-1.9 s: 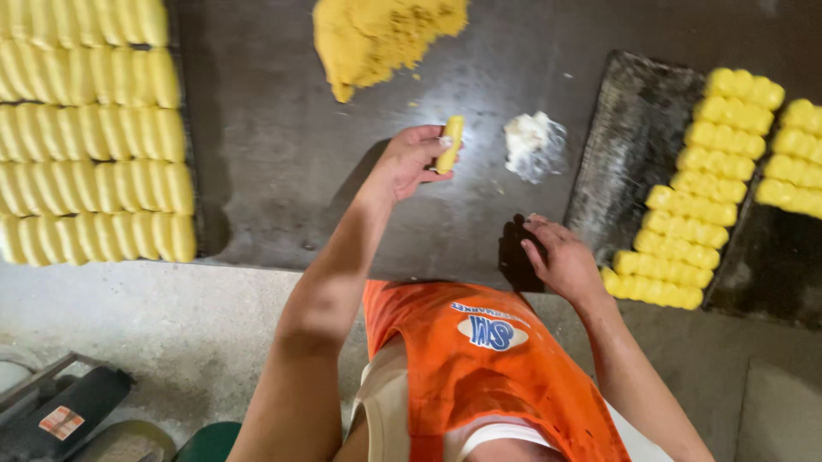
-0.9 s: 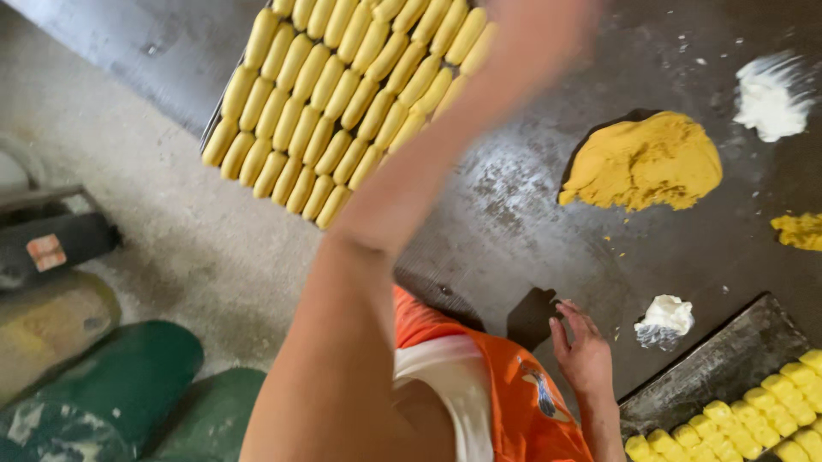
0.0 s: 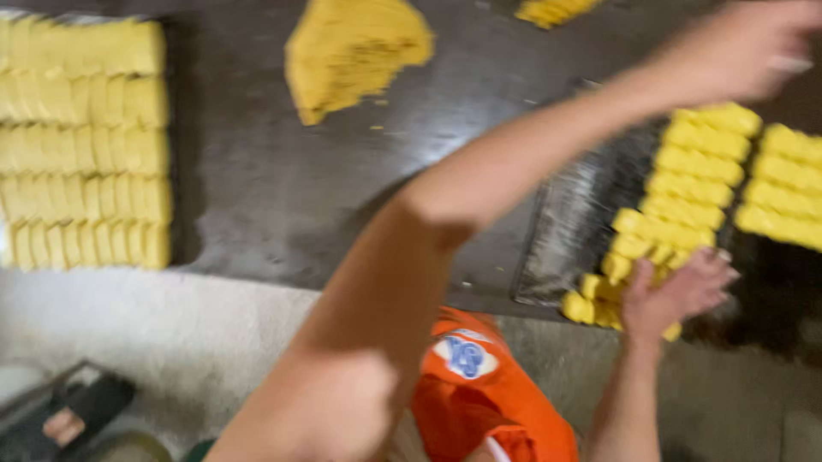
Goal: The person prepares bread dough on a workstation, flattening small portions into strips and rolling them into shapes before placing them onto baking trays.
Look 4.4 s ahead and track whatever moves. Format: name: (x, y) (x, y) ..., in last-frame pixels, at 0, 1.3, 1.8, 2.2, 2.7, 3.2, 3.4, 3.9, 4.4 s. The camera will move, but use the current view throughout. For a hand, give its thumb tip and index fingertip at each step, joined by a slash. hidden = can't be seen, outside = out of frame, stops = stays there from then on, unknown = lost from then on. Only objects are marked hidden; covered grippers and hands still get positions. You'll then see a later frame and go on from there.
yellow dough piece: hidden (377, 209) (352, 204) (365, 202) (358, 210) (328, 200) (344, 193) (323, 190) (323, 190)
left hand: (705, 64)/(710, 22) (387, 214)/(385, 201) (349, 204)/(347, 193) (351, 201)/(345, 190) (321, 210)/(319, 198) (257, 199)/(251, 196) (270, 188)/(264, 180) (570, 189)/(601, 152) (670, 145)/(683, 122)
right hand: (635, 261)/(693, 247) (488, 240)/(511, 199) (391, 275)/(407, 228) (338, 261)/(361, 210) (337, 266)/(359, 207) (313, 259)/(326, 199) (388, 256)/(419, 206) (590, 273)/(639, 256) (676, 295)/(660, 283)

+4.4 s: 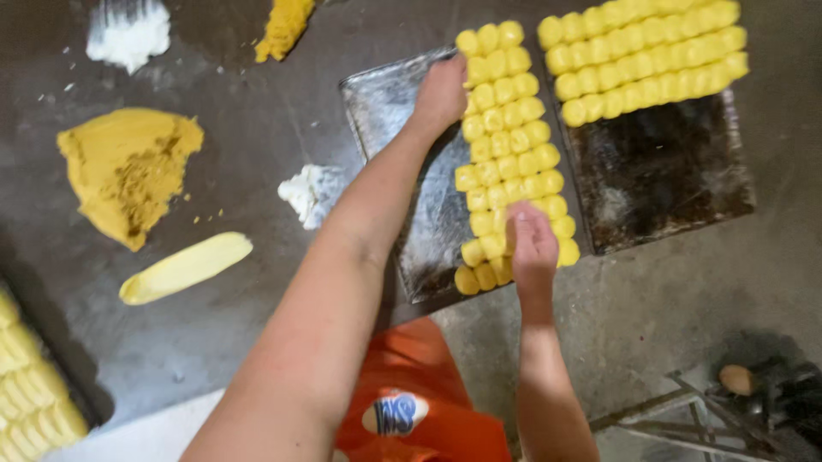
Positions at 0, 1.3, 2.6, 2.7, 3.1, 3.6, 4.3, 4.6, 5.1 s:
yellow dough piece: hidden (216, 272) (210, 293) (215, 287) (183, 275) stops
yellow dough piece: hidden hidden hidden hidden hidden (367, 162) (246, 294) (234, 294) (227, 294)
left hand: (457, 78)/(456, 53) (219, 269)/(222, 264) (163, 300)/(148, 300) (167, 290)/(150, 286) (399, 204)/(387, 163) (364, 161)/(354, 148) (244, 296)/(240, 282) (241, 291)/(238, 284) (212, 303)/(211, 294)
right hand: (518, 211)/(508, 206) (213, 320)/(208, 275) (249, 314)/(245, 263) (272, 300)/(276, 254) (446, 234)/(475, 199) (453, 234)/(484, 196) (285, 260)/(291, 220) (230, 341)/(232, 297) (228, 345)/(231, 289)

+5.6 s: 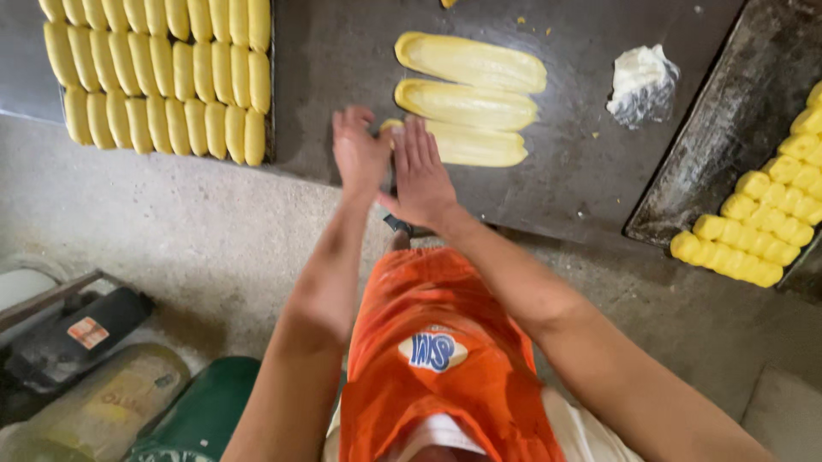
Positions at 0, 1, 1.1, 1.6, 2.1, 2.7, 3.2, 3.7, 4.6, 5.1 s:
yellow dough piece: (456, 144) (394, 162) stops
yellow dough piece: (685, 246) (690, 243) (678, 230) (489, 177) (472, 179) (473, 172) (447, 182) (400, 178) (388, 197) (374, 199)
left hand: (390, 134)/(379, 128) (670, 244)/(670, 227) (658, 231)/(654, 213) (493, 183)/(482, 168) (466, 172)/(461, 166) (451, 162)/(446, 152) (400, 163)/(393, 154) (355, 159)/(331, 149) (336, 187)/(318, 182) (335, 186)/(317, 181)
right hand: (388, 196)/(421, 133) (715, 241)/(749, 221) (716, 243)/(754, 225) (595, 136)/(618, 102) (464, 227)/(480, 184) (432, 222)/(464, 163) (393, 225)/(424, 164) (441, 226)/(473, 175) (425, 41)/(417, 35) (393, 124)/(377, 83)

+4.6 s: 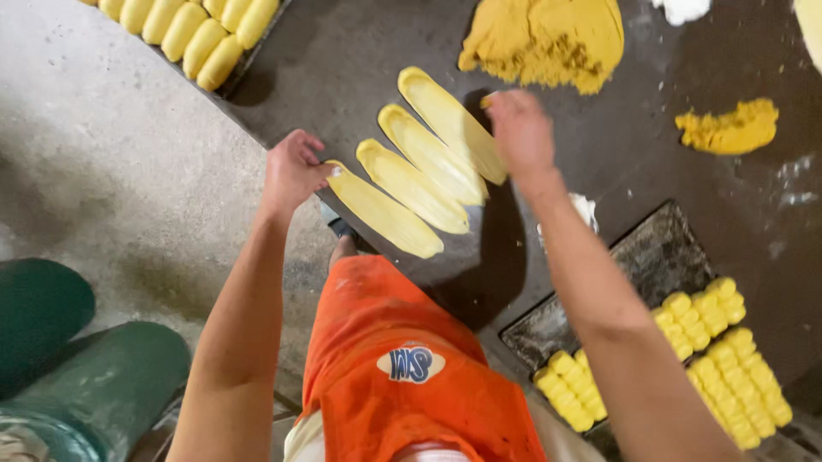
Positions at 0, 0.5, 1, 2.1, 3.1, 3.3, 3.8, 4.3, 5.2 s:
yellow dough piece: (384, 209) (377, 204) (380, 212) (376, 204) (383, 210) (387, 201) (378, 206) (378, 205) (389, 181)
left hand: (335, 167)/(320, 150) (334, 165)/(319, 148) (337, 168)/(322, 151) (335, 165)/(320, 149) (341, 167)/(325, 152) (344, 165)/(328, 149) (347, 166)/(330, 149) (336, 165)/(321, 149) (368, 202)/(375, 160)
right hand: (496, 108)/(493, 98) (430, 152)/(441, 110) (418, 159)/(425, 117) (406, 198)/(417, 148) (537, 98)/(547, 59) (508, 121)/(510, 104) (399, 224)/(406, 180) (484, 167)/(505, 123) (397, 234)/(402, 191)

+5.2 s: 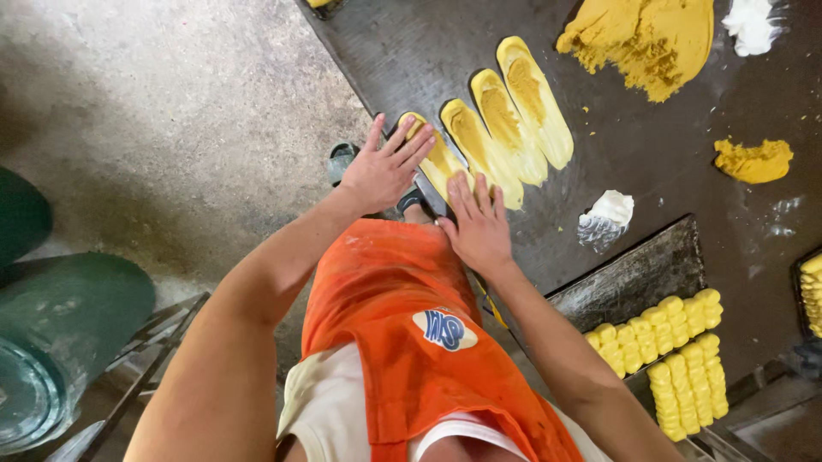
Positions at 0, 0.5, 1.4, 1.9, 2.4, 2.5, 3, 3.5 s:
yellow dough piece: (480, 151) (480, 151) (480, 151) (480, 151) (480, 151) (480, 151) (480, 151) (517, 83)
yellow dough piece: (438, 160) (437, 154) (423, 93) (414, 58) outside outside hidden hidden
left hand: (410, 176)/(429, 136) (420, 115)/(400, 66) (458, 194)/(451, 150) (416, 59)/(423, 43) outside outside outside (414, 96)/(397, 43)
right hand: (436, 215)/(450, 172) (446, 229)/(457, 193) (504, 226)/(529, 192) (457, 217)/(478, 180) (480, 247)/(503, 220) (473, 247)/(496, 221) (485, 235)/(514, 210) (481, 228)/(510, 196)

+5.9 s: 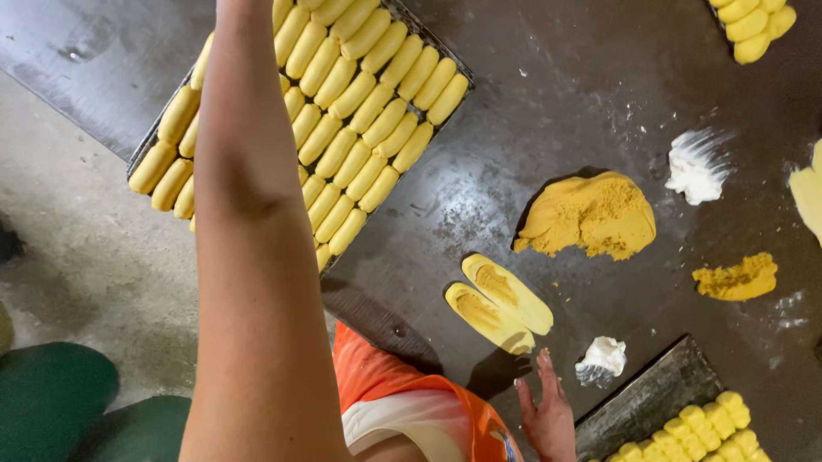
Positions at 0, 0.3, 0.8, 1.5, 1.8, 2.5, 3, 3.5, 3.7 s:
yellow dough piece: (507, 293) (507, 293) (507, 293) (507, 293) (507, 293) (507, 293) (507, 293) (559, 330) (572, 336)
right hand: (520, 381)/(545, 351) (526, 394)/(550, 364) (517, 437)/(543, 406) (528, 453)/(556, 424) (527, 452)/(554, 424) (530, 409)/(560, 381) (521, 418)/(546, 389) (543, 454)/(569, 426) outside/(578, 441)

